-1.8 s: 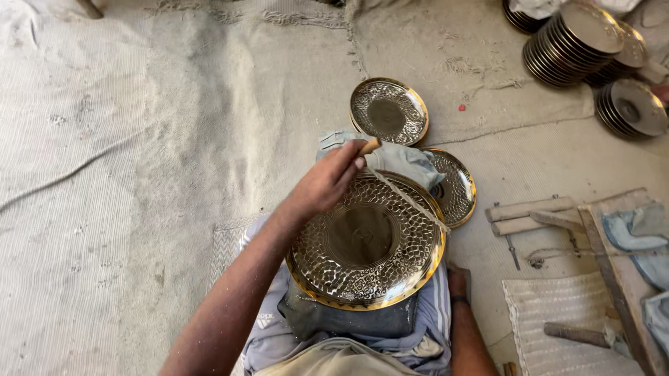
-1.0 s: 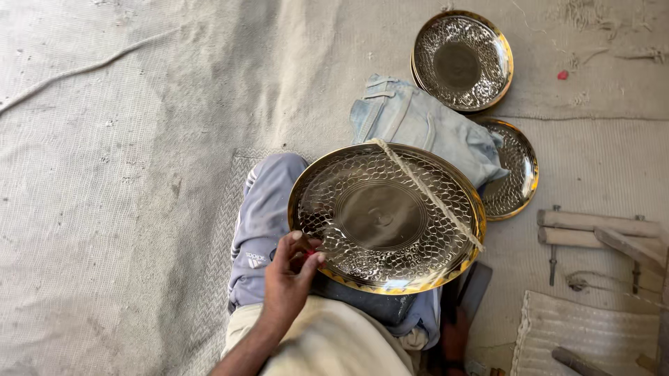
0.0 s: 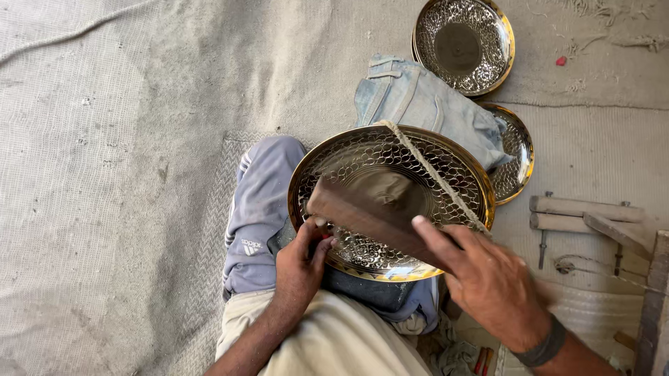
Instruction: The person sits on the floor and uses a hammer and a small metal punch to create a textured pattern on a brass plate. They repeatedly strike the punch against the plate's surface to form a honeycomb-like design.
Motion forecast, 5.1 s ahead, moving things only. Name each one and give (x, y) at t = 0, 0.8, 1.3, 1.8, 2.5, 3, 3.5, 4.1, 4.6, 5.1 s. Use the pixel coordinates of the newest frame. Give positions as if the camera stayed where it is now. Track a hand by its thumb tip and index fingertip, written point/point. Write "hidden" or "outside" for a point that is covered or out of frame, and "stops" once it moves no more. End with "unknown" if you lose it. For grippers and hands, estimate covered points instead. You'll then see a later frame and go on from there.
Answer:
small punch with wooden handle and red band: (322, 232) (320, 234) (319, 235) (340, 212) (389, 273) stops
wooden bar mallet: (402, 235) (408, 237) (397, 211) (491, 244) (441, 328) (465, 325) (455, 314) (488, 342) (450, 313) (468, 321)
left hand: (330, 241)/(321, 221) (331, 239)/(324, 227) (332, 243)/(322, 227) (338, 223)/(340, 207) (373, 286)/(403, 269) (372, 284)/(403, 273) (370, 287)/(406, 277) (375, 283)/(406, 270) stops
right hand: (444, 259)/(422, 216) (454, 251)/(415, 214) (422, 250)/(423, 190) (437, 264)/(471, 249) (427, 342)/(455, 329) (429, 335)/(454, 319) (437, 332)/(465, 318) (451, 336)/(468, 331) (443, 336)/(465, 320) (438, 337)/(465, 315)

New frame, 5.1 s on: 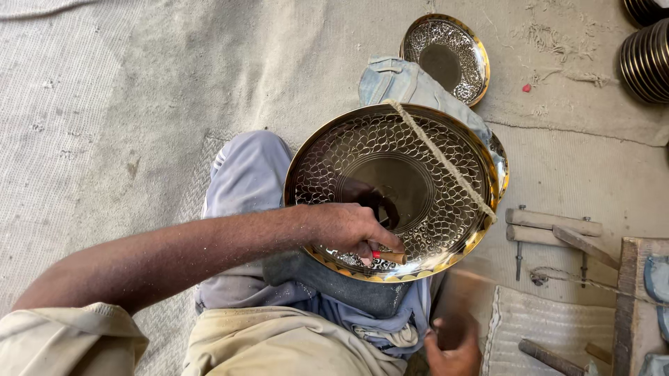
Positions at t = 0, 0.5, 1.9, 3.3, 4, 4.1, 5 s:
small punch with wooden handle and red band: (389, 256) (391, 260) (391, 248) (402, 231) (404, 239) (405, 241) (406, 248)
wooden bar mallet: (457, 315) (478, 323) (453, 304) (488, 271) (450, 286) (495, 302) (492, 323)
left hand: (372, 267)/(404, 254) (372, 264)/(405, 254) (375, 256)/(406, 244) (387, 246)/(413, 221) (390, 251)/(420, 231) (389, 249)/(421, 231) (387, 253)/(421, 240)
right hand: (429, 337)/(454, 310) (435, 332)/(465, 308) (437, 327)/(466, 300) (449, 287)/(486, 268) (451, 319)/(483, 296) (455, 320)/(483, 297) (448, 326)/(480, 308)

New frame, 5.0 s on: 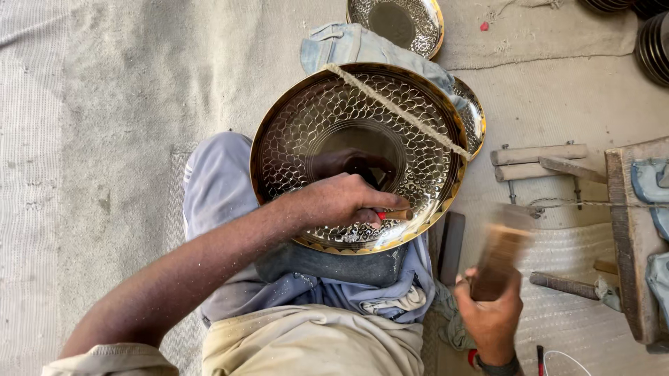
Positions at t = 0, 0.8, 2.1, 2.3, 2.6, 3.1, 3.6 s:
wooden bar mallet: (497, 266) (472, 267) (447, 266) (504, 283) (454, 269) (489, 272) (456, 268)
left hand: (378, 225)/(408, 204) (378, 227)/(412, 211) (381, 230)/(416, 211) (380, 231)/(415, 214) (379, 233)/(414, 217) (377, 233)/(418, 218) (379, 231)/(420, 217)
right hand: (456, 280)/(482, 255) (443, 285)/(476, 266) (447, 291)/(470, 273) (451, 289)/(485, 273) (438, 290)/(468, 268) (443, 285)/(470, 268) (452, 286)/(476, 268)

